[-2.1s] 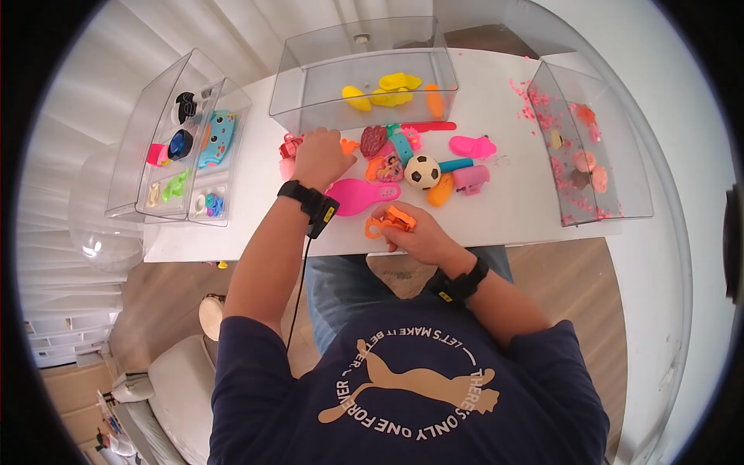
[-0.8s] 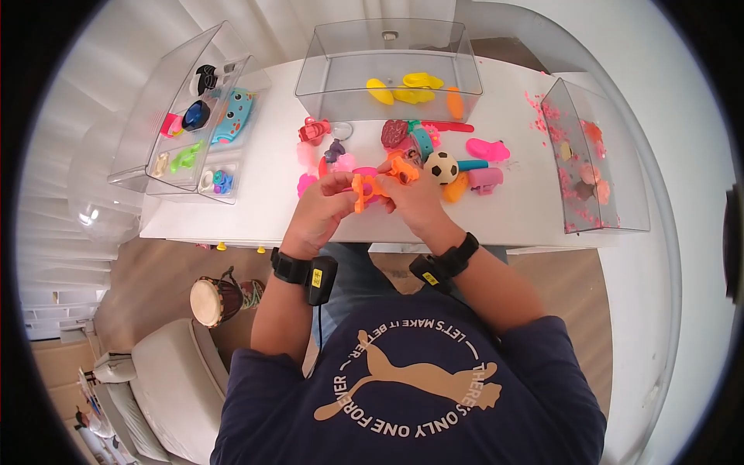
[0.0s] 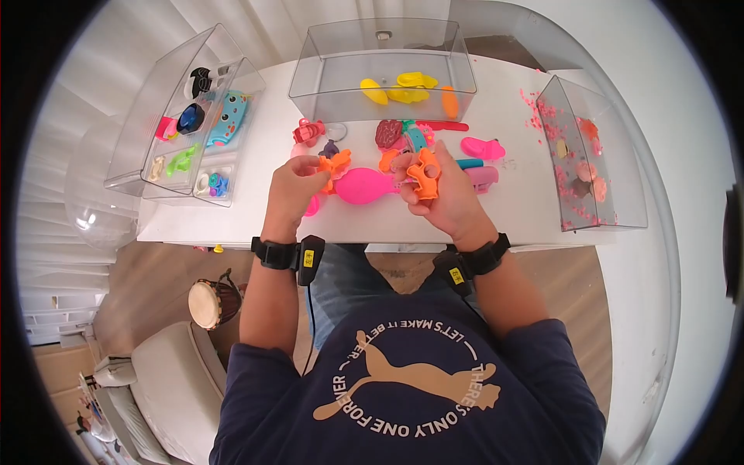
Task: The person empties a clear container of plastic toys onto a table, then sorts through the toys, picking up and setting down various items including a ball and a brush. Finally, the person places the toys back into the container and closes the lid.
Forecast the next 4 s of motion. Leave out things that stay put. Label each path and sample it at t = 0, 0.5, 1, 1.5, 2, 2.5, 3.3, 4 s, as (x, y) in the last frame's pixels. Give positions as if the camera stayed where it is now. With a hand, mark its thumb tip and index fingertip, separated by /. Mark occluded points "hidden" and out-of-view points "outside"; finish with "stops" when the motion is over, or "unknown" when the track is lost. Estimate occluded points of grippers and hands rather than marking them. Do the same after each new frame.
chunky orange toy mold: (424, 177) (421, 169) (403, 191) (427, 190) (452, 64) (436, 60) stops
flat orange cutter with holes: (371, 189) (381, 187) hidden hidden hidden hidden (394, 101) (394, 101)
left hand: (326, 175)/(321, 163) (381, 195)/(382, 172) (400, 208)/(392, 177) (394, 201)/(391, 184) (296, 207)/(291, 199) (283, 204)/(275, 197) (332, 171)/(324, 155) (337, 158)/(334, 152)
right hand: (441, 140)/(400, 163) (399, 171)/(392, 167) (379, 207)/(385, 168) (429, 161)/(411, 168) (414, 70)/(422, 78) (430, 64)/(436, 52) (524, 197)/(524, 189) (485, 188)/(487, 165)

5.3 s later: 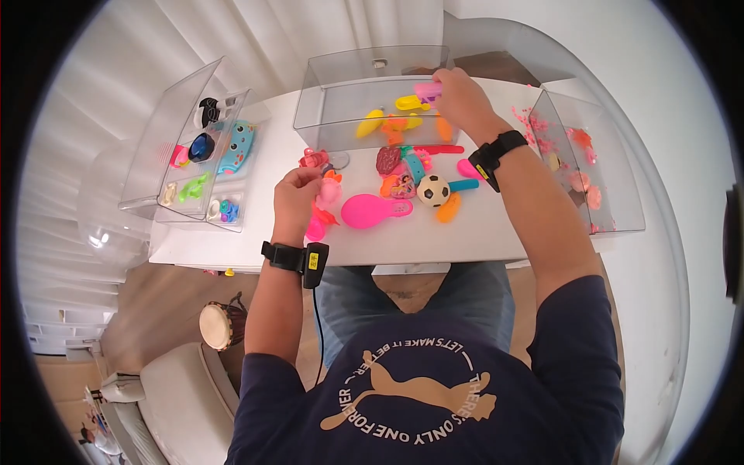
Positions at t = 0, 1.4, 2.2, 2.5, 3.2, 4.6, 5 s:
small orange animal mold: (324, 171) (290, 225) (336, 98) (356, 121) (356, 121) hidden hidden
lilac toy cup: (428, 92) (404, 105) stops
light pink scalloped round mold: hidden (530, 182) (512, 205) (511, 206) (515, 203) (521, 192) (509, 103)
hot pink paddle brush: (371, 210) (371, 210) (371, 210) (371, 210) (374, 208) (342, 119) (342, 119)
left hand: (318, 180)/(319, 175) (278, 232)/(277, 223) (316, 93)/(320, 90) (321, 90)/(316, 87) (372, 222)/(376, 189) (296, 219)/(290, 212) (327, 231)/(305, 213)
right hand: (440, 97)/(437, 79) (535, 167)/(520, 168) (518, 195)/(511, 195) (516, 196)/(510, 193) (528, 195)/(511, 199) (517, 188)/(511, 197) (502, 107)/(501, 118)

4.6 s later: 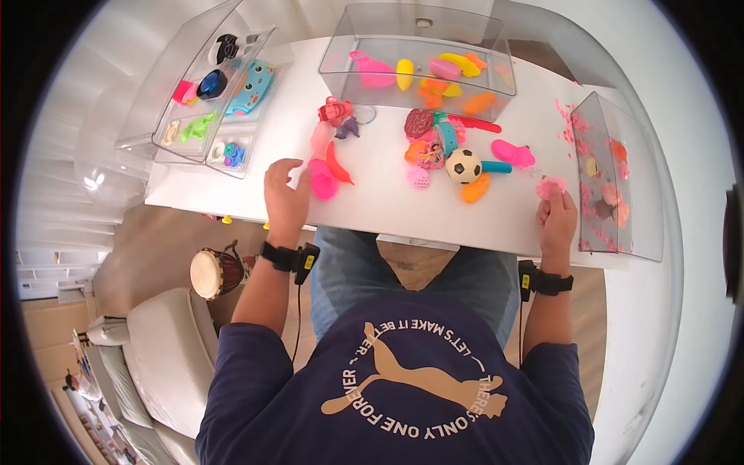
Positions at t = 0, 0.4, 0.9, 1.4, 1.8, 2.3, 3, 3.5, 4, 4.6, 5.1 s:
light pink scalloped round mold: (551, 188) (561, 94) (521, 64) (480, 76) stops
hot pink ice cream mold: (322, 180) (323, 179) (327, 183) (318, 180) (295, 183) (310, 185) (317, 192) (322, 191) stops
hot pink oblong mold: (513, 153) (513, 153) (513, 153) (513, 153) (514, 154) (512, 153) (542, 130) (529, 145) (541, 121) (531, 124) (517, 146)
left hand: (307, 172)/(301, 163) (339, 189)/(318, 167) (320, 192)/(320, 173) (313, 189)/(317, 171) (286, 178)/(291, 166) (286, 170)/(311, 164) (312, 181)/(320, 178) (320, 187)/(325, 175) (323, 188)/(328, 175) stops
right hand: (553, 185)/(544, 193) (560, 97)/(556, 108) (524, 72)/(519, 78) (534, 69)/(529, 60) (524, 162)/(522, 143) (525, 161)/(521, 147) (556, 141)/(545, 138) (551, 146)/(542, 135) (556, 141)/(550, 133) (546, 147)/(541, 148) (546, 141)/(539, 138)

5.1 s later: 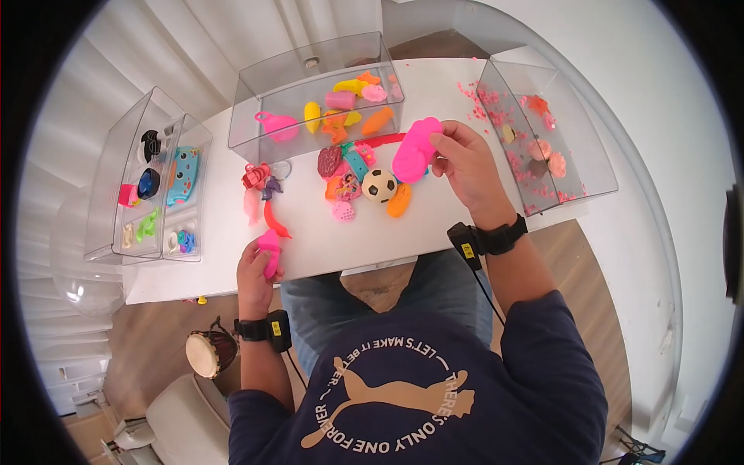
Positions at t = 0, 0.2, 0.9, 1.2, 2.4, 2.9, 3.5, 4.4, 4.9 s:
hot pink ice cream mold: (270, 252) (273, 254) (275, 255) (277, 254) (277, 98) stops
hot pink oblong mold: (416, 149) (413, 148) (351, 83) (338, 82) (361, 117) stops
red openwork toy mold: (256, 176) (256, 176) (256, 176) (256, 176) (256, 176) (257, 175) (240, 174) (312, 115) (312, 115)
left hand: (266, 251)/(269, 238) (268, 250)/(270, 237) (264, 248)/(271, 245) (262, 249)/(269, 247) (214, 146)/(211, 143) (258, 185)/(249, 176) (241, 181)/(235, 176) (242, 178)/(232, 169) (252, 204)/(245, 203)
right hand: (434, 135)/(428, 134) (428, 132)/(423, 131) (372, 75)/(371, 76) (369, 77)/(367, 71) unknown

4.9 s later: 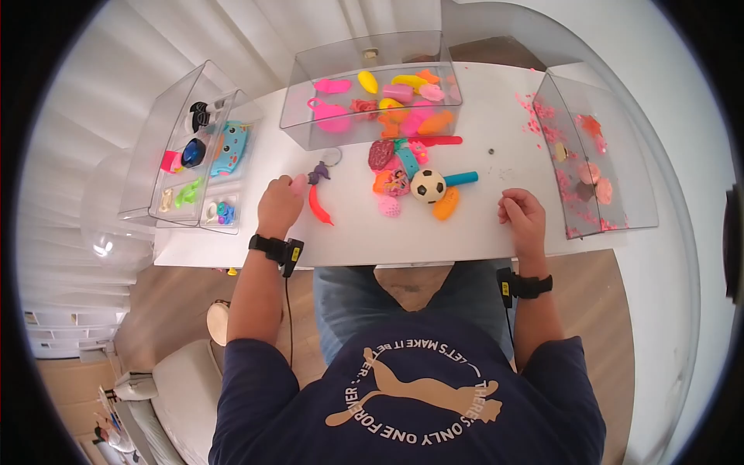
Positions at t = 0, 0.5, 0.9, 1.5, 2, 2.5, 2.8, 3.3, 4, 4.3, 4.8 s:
pale pink leaf-shaped toy: (299, 184) (285, 176) (295, 100) (357, 77) stops
small dark purple figure: (319, 173) (319, 173) (319, 173) (319, 171) (315, 166) (350, 137) (370, 121) stops
pale grey round lid: (331, 156) (331, 156) (331, 156) (331, 156) (331, 156) (331, 156) (331, 156) (333, 155) (336, 153) (338, 97) (353, 129)
left hand: (298, 186)/(290, 184) (279, 190)/(278, 194) (300, 120)/(305, 127) (321, 178)/(309, 169) (311, 170)/(309, 164) (358, 95)/(347, 80) (328, 160)/(330, 143) (332, 165)/(335, 159) (335, 152)/(344, 145) (338, 93)/(349, 82) (311, 187)/(296, 182)
right hand: (507, 199)/(503, 194) (494, 205)/(493, 198) stops

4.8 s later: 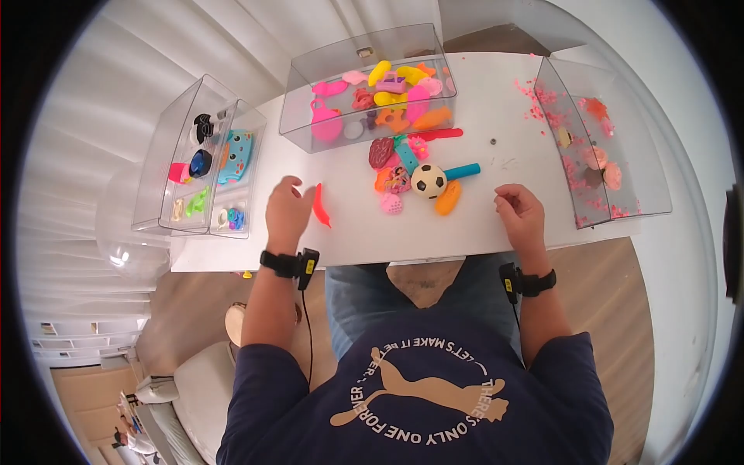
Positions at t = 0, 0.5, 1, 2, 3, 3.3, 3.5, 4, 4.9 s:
red toy chili pepper: (320, 206) (327, 178) (342, 98) stops
yellow-orange toy bread: (448, 198) (448, 198) (448, 198) (448, 198) (477, 205) (429, 83) (396, 76) (402, 81) (402, 81)
pink dimpled toy strawberry: (392, 203) (392, 203) (392, 203) (392, 203) (392, 203) (392, 203) (392, 203) (392, 203) (393, 117)
left hand: (312, 189)/(299, 185) (328, 187)/(324, 188) (313, 102)/(300, 91) (303, 217)/(294, 216) (304, 221)/(293, 213) stops
right hand: (497, 200)/(497, 193) (498, 199)/(497, 192) (498, 199)/(497, 192) (468, 213)/(464, 189) (485, 199)/(482, 194) (430, 87)/(425, 76) (398, 74)/(392, 63) (374, 212)/(366, 197) (379, 229)/(371, 223)

